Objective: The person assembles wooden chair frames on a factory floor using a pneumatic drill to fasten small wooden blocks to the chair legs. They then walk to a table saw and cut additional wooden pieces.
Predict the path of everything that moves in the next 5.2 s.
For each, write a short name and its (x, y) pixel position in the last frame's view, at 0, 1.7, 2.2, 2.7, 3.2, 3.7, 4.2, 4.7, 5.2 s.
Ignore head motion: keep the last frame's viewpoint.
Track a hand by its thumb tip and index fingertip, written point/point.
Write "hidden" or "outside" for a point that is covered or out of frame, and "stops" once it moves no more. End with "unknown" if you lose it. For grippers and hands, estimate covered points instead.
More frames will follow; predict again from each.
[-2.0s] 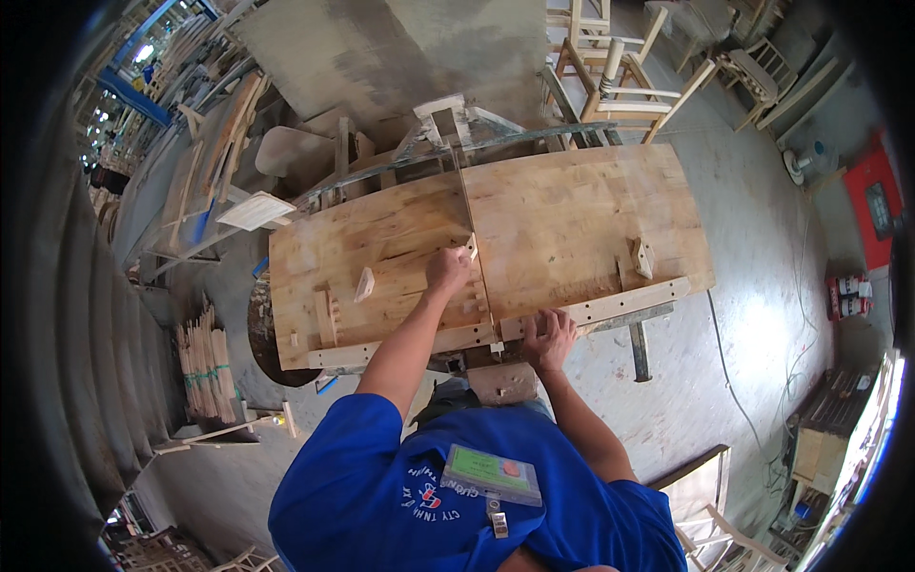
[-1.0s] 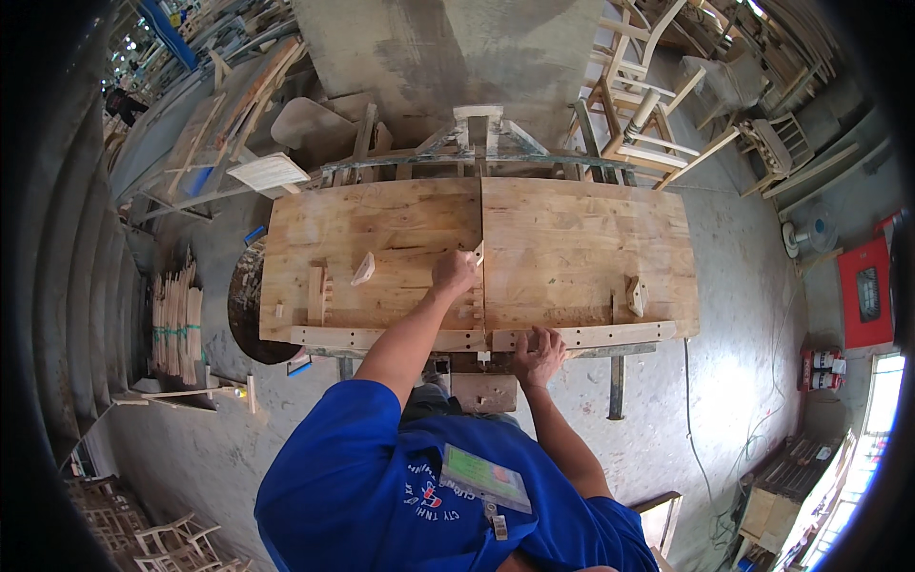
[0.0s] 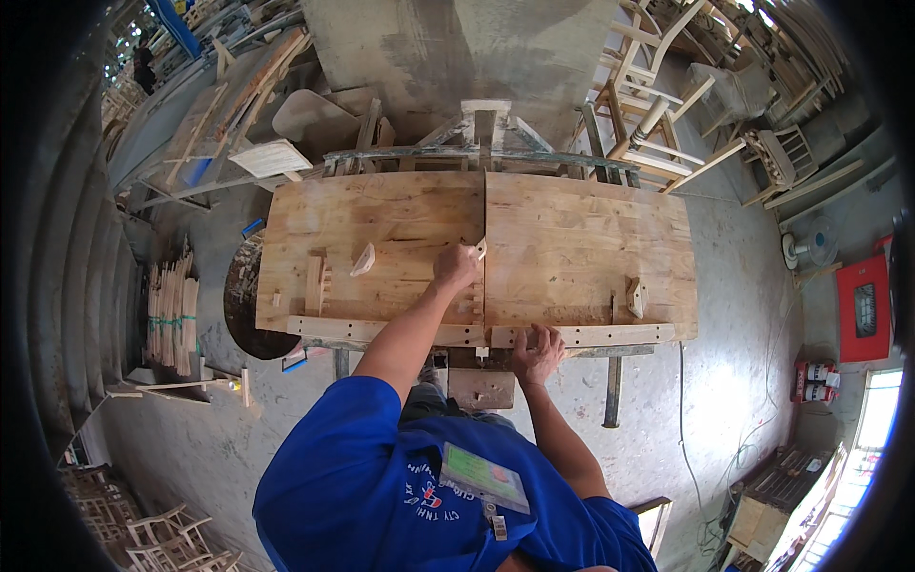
angled wooden corner block with holes: (480, 249) (387, 270) (360, 291) stops
angled wooden corner block with holes: (638, 299) (638, 299) (638, 299) (639, 292) (509, 256) (493, 255) stops
left hand: (475, 256)/(475, 255) (373, 281)/(373, 267) (362, 300)/(348, 280) (383, 309)/(371, 292) (417, 313)/(411, 301) (418, 307)/(415, 297) stops
right hand: (521, 332)/(535, 324) (529, 329)/(541, 320) (635, 300)/(648, 300) (636, 303)/(645, 303) (517, 265)/(521, 256) (499, 266)/(500, 259) stops

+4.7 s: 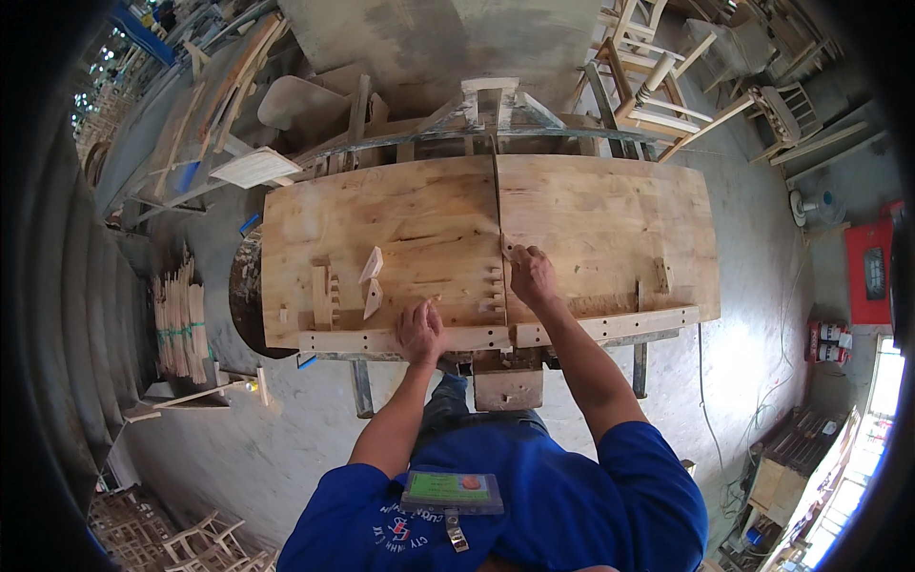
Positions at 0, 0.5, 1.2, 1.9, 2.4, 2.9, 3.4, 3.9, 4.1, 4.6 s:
angled wooden corner block with holes: (508, 247) (510, 250) (510, 249) (510, 249) (511, 249) (510, 249) (512, 248) (562, 242) (596, 249) (595, 252)
right hand: (516, 259)/(516, 255) (518, 260)/(515, 254) (512, 259)/(515, 250) (512, 260)/(514, 250) (513, 259)/(515, 251) (513, 258)/(514, 248) (511, 256)/(511, 245) (565, 249)/(563, 236) (593, 252)/(597, 243) (664, 272)/(677, 266)

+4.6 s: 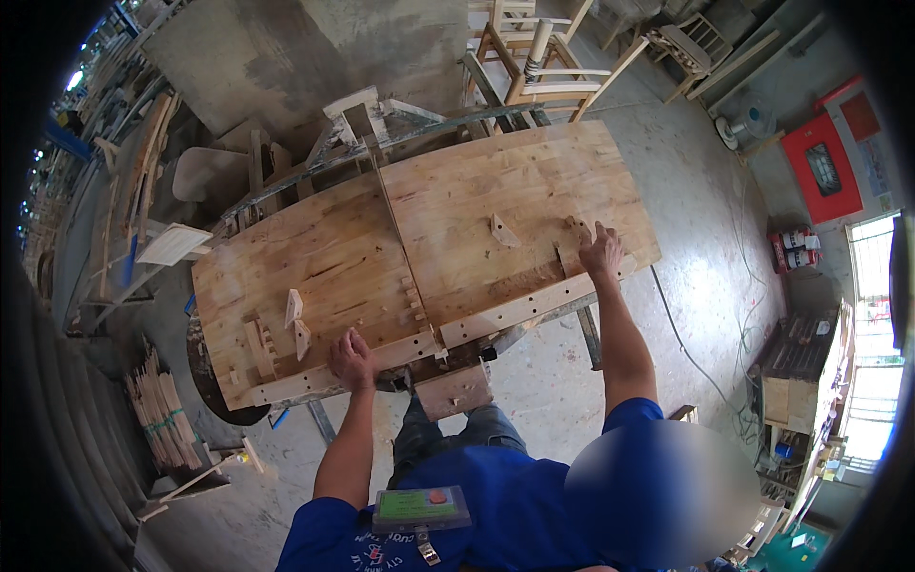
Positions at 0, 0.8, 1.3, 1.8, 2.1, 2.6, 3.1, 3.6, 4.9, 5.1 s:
grooved wooden corner block: (582, 233) (527, 239) (431, 265) (418, 256) stops
right hand: (584, 231)/(596, 221) (524, 256)/(538, 227) (438, 270)/(440, 259) (427, 263)/(429, 261) (427, 263)/(428, 260) (426, 265)/(428, 261) (424, 266)/(426, 260) (424, 267)/(426, 258) (427, 270)/(428, 265) (425, 270)/(427, 267)

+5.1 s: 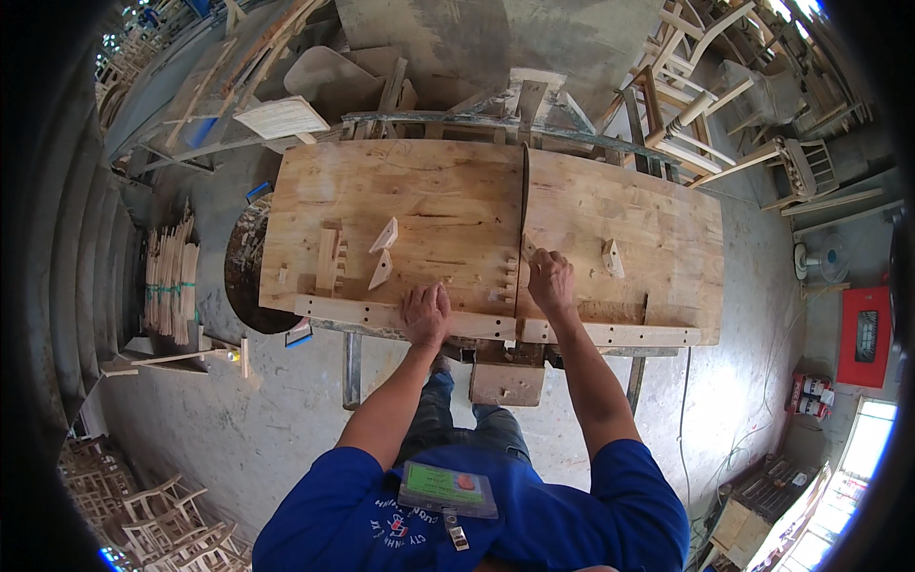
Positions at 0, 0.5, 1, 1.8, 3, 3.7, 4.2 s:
angled wooden corner block with holes: (613, 259) (613, 259) (613, 259) (613, 259) (610, 249) (631, 354) (621, 460)
grooved wooden corner block: (530, 249) (529, 249) (531, 246) (530, 244) (599, 247) (651, 350) (629, 457)
wooden sliding saw table: (520, 240) (520, 240) (520, 240) (520, 240) (520, 240) (529, 244) (575, 323)
left hand: (442, 286)/(439, 283) (442, 288)/(439, 283) (443, 286)/(440, 283) (442, 286)/(440, 281) (441, 285)/(436, 281) (449, 281)/(443, 276) (554, 438)/(566, 426)
right hand: (532, 261)/(536, 258) (533, 262)/(535, 259) (532, 260)/(537, 254) (533, 256)/(536, 252) (602, 256)/(608, 256) (642, 369)/(643, 361) (619, 468)/(620, 461)

